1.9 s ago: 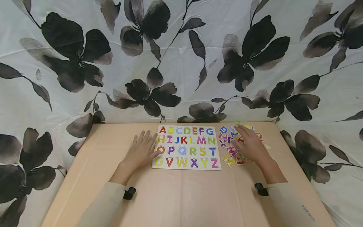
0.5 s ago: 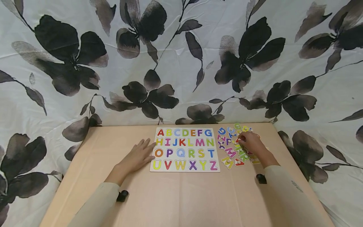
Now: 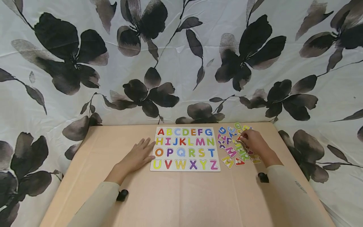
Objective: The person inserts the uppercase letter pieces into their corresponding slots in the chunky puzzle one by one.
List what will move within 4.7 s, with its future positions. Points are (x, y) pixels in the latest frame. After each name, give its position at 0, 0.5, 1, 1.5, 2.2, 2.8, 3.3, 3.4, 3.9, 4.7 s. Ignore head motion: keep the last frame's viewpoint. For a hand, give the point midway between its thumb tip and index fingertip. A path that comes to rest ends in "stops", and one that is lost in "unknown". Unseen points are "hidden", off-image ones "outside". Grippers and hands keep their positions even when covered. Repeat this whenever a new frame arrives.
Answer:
red letter A piece: (239, 138) (227, 134) (202, 129) (182, 131) (164, 134) (160, 132) stops
right hand: (240, 139) (227, 134) (202, 128) (181, 130) (163, 135) (160, 132) (159, 131) (159, 131) (167, 127) (199, 131)

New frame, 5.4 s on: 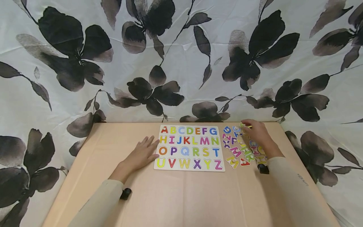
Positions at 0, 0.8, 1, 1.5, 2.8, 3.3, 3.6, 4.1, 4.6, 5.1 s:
yellow letter B piece: (250, 126) (249, 125) (248, 125) (249, 125) (226, 130) (210, 132) (199, 133) (183, 129) (175, 129) (172, 128)
right hand: (242, 125) (249, 124) (250, 125) (251, 124) (228, 131) (211, 133) (199, 134) (183, 131) (174, 130) (172, 128)

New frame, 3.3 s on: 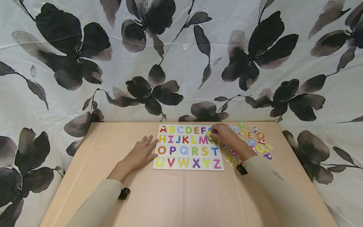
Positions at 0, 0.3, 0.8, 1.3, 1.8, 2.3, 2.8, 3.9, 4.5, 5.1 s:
yellow letter B piece: (209, 134) (198, 135) (182, 131) (174, 131) (171, 129) stops
right hand: (210, 136) (198, 136) (182, 133) (173, 132) (171, 130) (169, 129) (174, 128) (216, 124) (234, 127) (233, 126)

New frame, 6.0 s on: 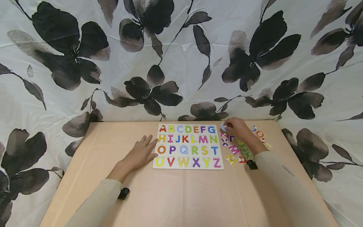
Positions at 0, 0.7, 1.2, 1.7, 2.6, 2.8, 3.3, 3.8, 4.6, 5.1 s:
light blue letter C piece: (223, 127) (202, 135) (188, 132) (179, 131) stops
right hand: (224, 127) (202, 134) (187, 133) (180, 132) (178, 130) (181, 128) (195, 128) (222, 128) (242, 129) (243, 129)

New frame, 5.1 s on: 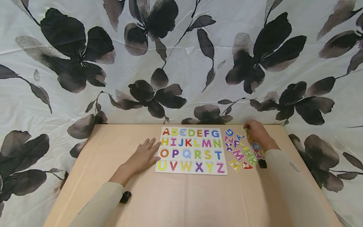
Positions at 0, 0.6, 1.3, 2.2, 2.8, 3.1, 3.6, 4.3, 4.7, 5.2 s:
green letter D piece: (246, 127) (245, 128) (233, 133) (207, 135) (195, 134) (192, 133) stops
right hand: (247, 130) (245, 127) (233, 132) (207, 136) (195, 135) (192, 134) (190, 134) (189, 134) (189, 133) (201, 129)

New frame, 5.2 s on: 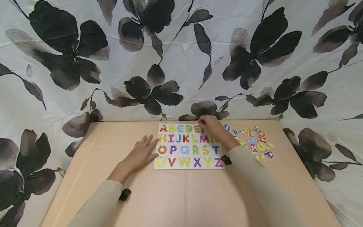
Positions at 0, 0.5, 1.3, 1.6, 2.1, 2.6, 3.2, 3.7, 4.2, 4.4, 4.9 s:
orange letter E piece: (251, 133) (251, 133) (251, 133) (251, 133) (250, 133) (249, 131) (229, 129) (211, 128) (199, 126) stops
right hand: (198, 125) (215, 126) (252, 128) (254, 131) (250, 133) (249, 130) (229, 128) (209, 127) (197, 126) stops

